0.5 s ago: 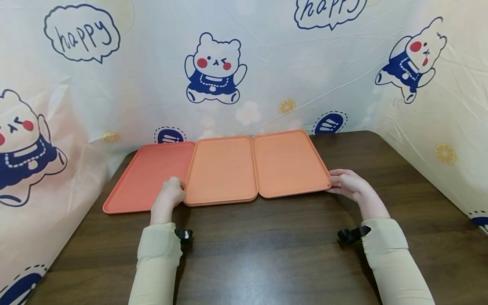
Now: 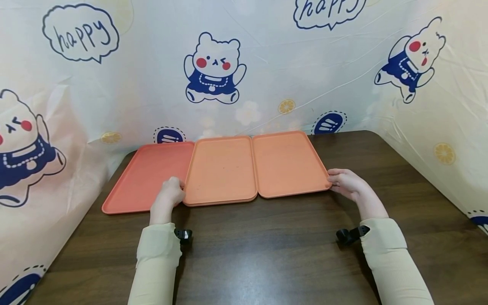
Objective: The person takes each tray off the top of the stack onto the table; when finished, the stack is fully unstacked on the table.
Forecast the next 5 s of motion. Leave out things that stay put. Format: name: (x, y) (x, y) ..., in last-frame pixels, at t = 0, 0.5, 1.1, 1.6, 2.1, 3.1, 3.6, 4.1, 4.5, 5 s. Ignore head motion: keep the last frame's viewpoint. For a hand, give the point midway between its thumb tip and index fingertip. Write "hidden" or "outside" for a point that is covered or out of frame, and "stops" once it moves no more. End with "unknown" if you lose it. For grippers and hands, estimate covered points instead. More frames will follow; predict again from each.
right hand: (321, 174) (320, 174) (318, 172) (317, 172) (314, 170) (303, 165) (297, 163) (289, 162) (279, 162) (266, 163)

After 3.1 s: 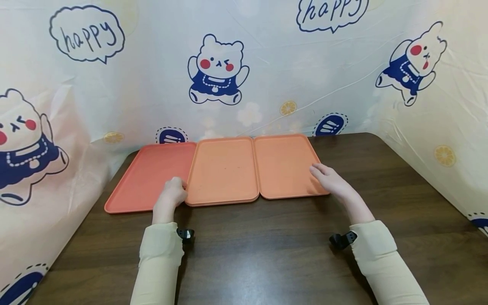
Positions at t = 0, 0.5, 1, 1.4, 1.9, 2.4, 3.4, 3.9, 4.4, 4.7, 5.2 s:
right hand: (305, 166) (299, 164) (291, 163) (281, 163) (268, 164) (256, 163) (252, 171) (252, 179) (253, 186) stops

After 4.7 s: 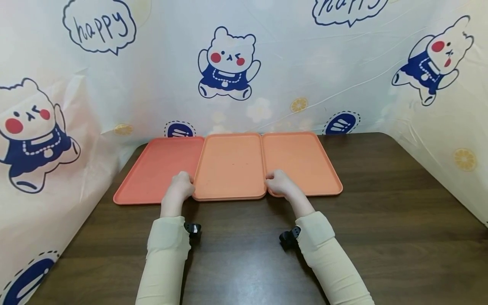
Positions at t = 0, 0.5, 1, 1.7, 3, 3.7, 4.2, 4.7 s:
orange plastic tray: (231, 165) (231, 165) (232, 164) (232, 163) (232, 163) (236, 163) (240, 162) (240, 162)
right hand: (261, 182) (261, 182) (258, 176) (260, 184) (260, 177) (264, 175) (270, 171) (272, 171)

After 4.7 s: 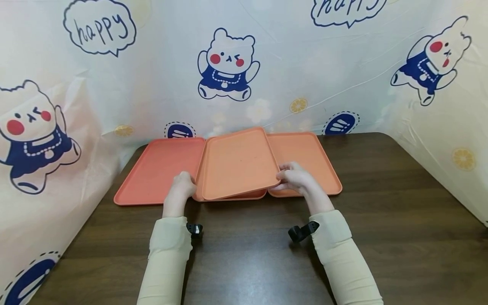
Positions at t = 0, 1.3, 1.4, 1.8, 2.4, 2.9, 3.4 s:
orange plastic tray: (240, 163) (270, 155) (273, 155) (283, 155) (302, 153) (314, 152) (325, 151)
right hand: (272, 171) (302, 169) (305, 169) (316, 169) (333, 168) (347, 166) (360, 165)

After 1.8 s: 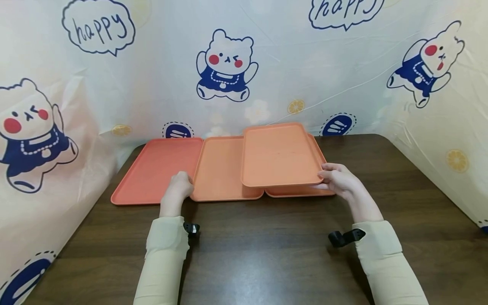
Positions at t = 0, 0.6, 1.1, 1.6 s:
orange plastic tray: (281, 155) (299, 153) (312, 153) (322, 152)
right hand: (313, 169) (330, 169) (344, 167) (357, 165)

